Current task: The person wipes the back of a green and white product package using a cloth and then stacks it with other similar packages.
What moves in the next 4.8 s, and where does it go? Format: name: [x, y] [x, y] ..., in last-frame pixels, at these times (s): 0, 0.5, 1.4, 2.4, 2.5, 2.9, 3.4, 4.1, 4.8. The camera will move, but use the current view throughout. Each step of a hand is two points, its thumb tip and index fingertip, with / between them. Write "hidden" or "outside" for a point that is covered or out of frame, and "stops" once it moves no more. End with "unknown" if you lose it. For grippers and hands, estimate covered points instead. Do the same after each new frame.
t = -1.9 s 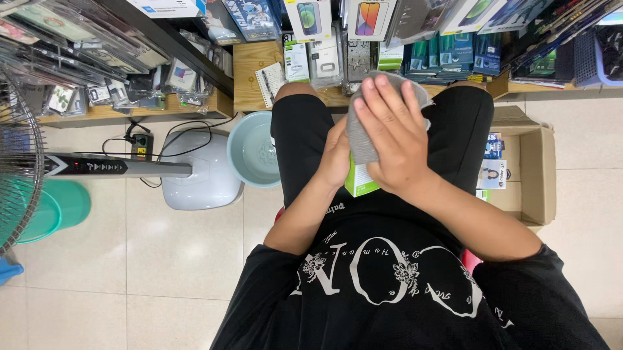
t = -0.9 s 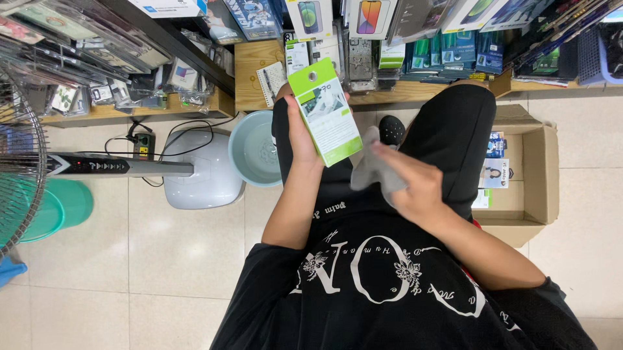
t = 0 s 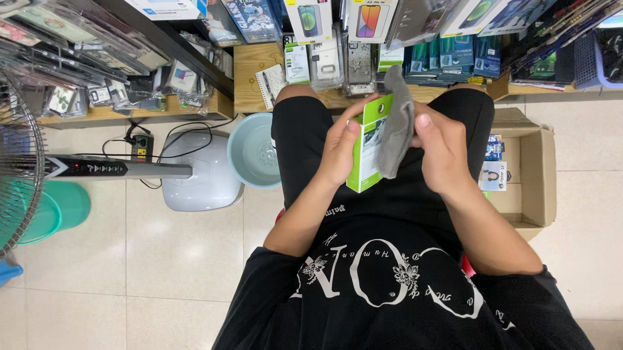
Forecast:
grey cloth: [396, 124] [376, 115] [363, 158] [351, 145] [351, 150] [354, 164] [348, 164] [377, 146] [384, 164]
green and white package: [368, 144] [364, 180] [335, 118] [335, 110] [330, 110] [316, 114] [323, 119] [333, 124] [361, 117]
left hand: [355, 119]/[375, 97] [352, 124]/[375, 118] [303, 106]/[321, 92] [306, 104]/[329, 96] [301, 102]/[321, 88] [285, 95]/[309, 85] [289, 111]/[309, 99] [314, 118]/[310, 95] [335, 119]/[348, 90]
right hand: [419, 111]/[394, 127] [353, 164]/[362, 101] [355, 191]/[329, 185] [352, 164]/[331, 151] [355, 170]/[331, 158] [364, 178]/[344, 166] [349, 205]/[326, 171] [384, 149]/[379, 122] [388, 126]/[381, 117]

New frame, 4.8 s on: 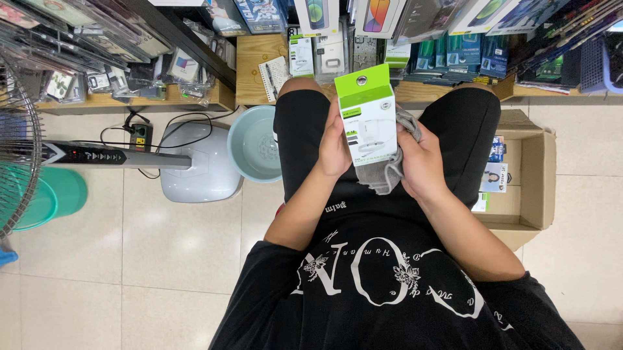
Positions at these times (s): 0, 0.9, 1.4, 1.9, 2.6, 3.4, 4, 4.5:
grey cloth: [387, 163] [359, 138] [413, 152] [391, 129] [392, 118] [370, 117] [375, 154] [405, 116]
green and white package: [367, 116] [355, 99] [355, 114] [369, 161] [370, 157] [356, 111] [335, 106] [358, 122]
left hand: [340, 117]/[355, 87] [341, 102]/[372, 100] [333, 104]/[347, 81] [363, 131]/[379, 103] [363, 123]/[373, 94] [336, 104]/[351, 81] [311, 93]/[343, 85] [337, 107]/[355, 96]
right hand: [394, 125]/[387, 116] [351, 167]/[329, 152] [440, 143]/[433, 129] [380, 131]/[369, 122] [382, 121]/[373, 108] [350, 133]/[349, 102] [363, 181]/[338, 165] [409, 117]/[414, 79]

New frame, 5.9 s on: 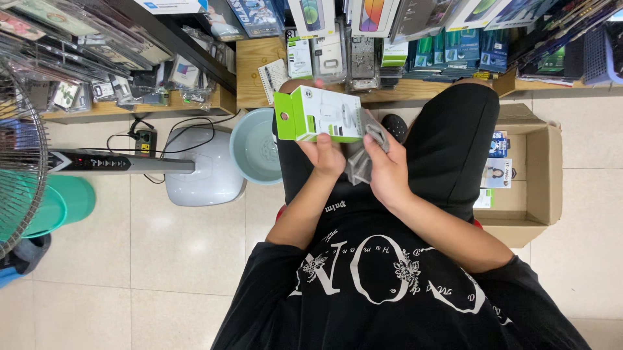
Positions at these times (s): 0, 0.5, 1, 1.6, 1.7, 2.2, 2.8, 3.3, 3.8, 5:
grey cloth: [366, 148] [383, 143] [450, 17] [436, 24] [434, 22] [418, 30] [375, 46] [383, 52] [380, 49] [412, 76]
green and white package: [319, 115] [317, 91] [354, 61] [369, 52] [363, 45] stops
green and white package: [299, 57] [299, 57] [299, 57] [299, 57] [299, 57] [299, 57] [299, 57] [299, 57] [290, 64] [348, 93]
left hand: [323, 135]/[290, 98] [285, 94]/[301, 69] [341, 56]/[343, 62] [354, 48]/[346, 47] [354, 44]/[348, 42] [405, 5]/[401, 14] [369, 42]/[354, 24] [289, 52]/[282, 50] [297, 69]/[281, 74] [331, 105]/[336, 75]
right hand: [364, 133]/[365, 114] [407, 127]/[401, 124] [490, 8]/outside [469, 5]/[456, 5] outside/[453, 1] [450, 9]/[432, 8] [384, 44]/[384, 41] [384, 38]/[386, 38] [385, 35]/[387, 35] [421, 73]/[421, 84]

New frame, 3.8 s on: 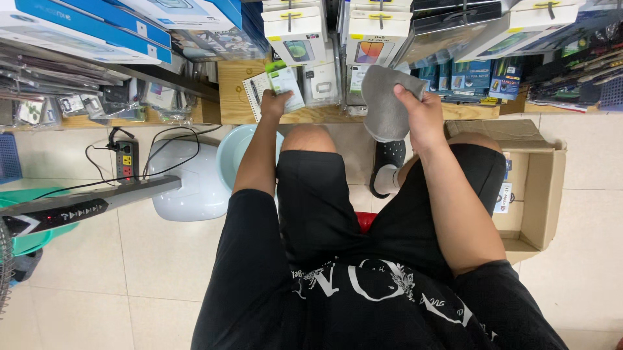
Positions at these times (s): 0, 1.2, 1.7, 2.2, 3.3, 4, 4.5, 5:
grey cloth: [389, 101] [429, 172] [418, 266] [437, 266] [481, 228] [408, 258] [455, 221] [421, 265]
green and white package: [285, 87] [354, 191] [377, 285] [389, 273] [387, 247] [377, 296] [372, 255] [378, 282]
left hand: [294, 90]/[276, 92] [333, 187]/[339, 150] [384, 258]/[394, 209] [381, 257]/[395, 209] [358, 225]/[375, 182] [354, 250]/[387, 213] [339, 228]/[362, 188] [367, 220]/[393, 187]
right hand: [396, 87]/[398, 84] [439, 173]/[438, 181] [389, 289]/[391, 276] [416, 287]/[412, 264] [498, 247]/[477, 231] [418, 295]/[408, 274] [492, 242]/[478, 229] [398, 318]/[374, 272]

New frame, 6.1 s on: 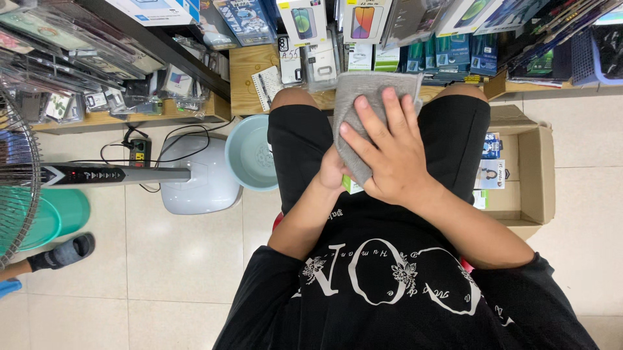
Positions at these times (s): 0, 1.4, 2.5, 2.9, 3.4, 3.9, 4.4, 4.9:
grey cloth: [372, 112] [386, 125] [406, 120] [374, 137] [379, 167] [381, 112] [350, 157] [351, 120]
green and white package: [351, 182] [356, 136] [366, 126] [334, 110] [342, 120] [354, 130] [324, 110] [334, 100]
left hand: [315, 115]/[360, 92] [336, 132]/[357, 109] [340, 117]/[350, 96] [307, 106]/[320, 89] [324, 130]/[327, 92] [340, 128]/[329, 86] [310, 111]/[296, 78] [328, 114]/[321, 82]
right hand: [341, 168]/[337, 124] [374, 161]/[392, 115] [413, 128]/[415, 97] [370, 158]/[376, 128] [375, 152]/[373, 134] [378, 142]/[366, 115] [358, 185]/[338, 169] [356, 161]/[337, 137]

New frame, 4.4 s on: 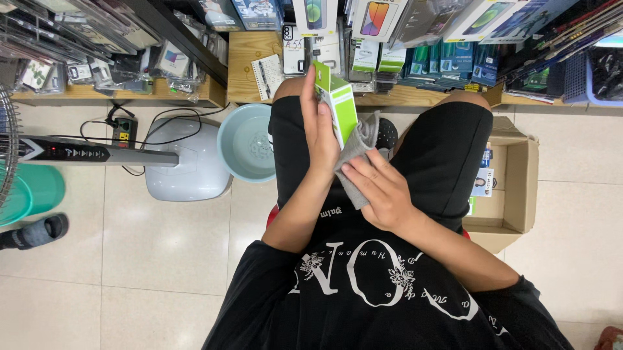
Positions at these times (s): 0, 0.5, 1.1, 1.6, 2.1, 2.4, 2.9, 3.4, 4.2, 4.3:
grey cloth: [358, 156] [365, 118] [362, 171] [397, 134] [423, 118] [421, 122] [422, 142] [421, 125] [444, 124] [449, 111]
green and white package: [336, 105] [347, 96] [317, 101] [348, 107] [350, 129] [359, 129] [357, 131] [366, 125] [370, 121] [380, 128]
left hand: [321, 105]/[309, 68] [340, 109]/[335, 75] [300, 95]/[299, 74] [332, 105]/[353, 89] [354, 158]/[357, 104] [384, 161]/[365, 100] [380, 163]/[362, 102] [386, 163]/[373, 83] [352, 127]/[366, 90] [357, 130]/[377, 92]
right hand: [364, 184]/[345, 166] [365, 160]/[348, 133] [369, 185]/[358, 162] [374, 177]/[383, 143] [414, 164]/[422, 118] [428, 146]/[411, 120] [436, 151]/[411, 142] [417, 125]/[429, 97] [479, 139]/[473, 117] [459, 145]/[457, 108]

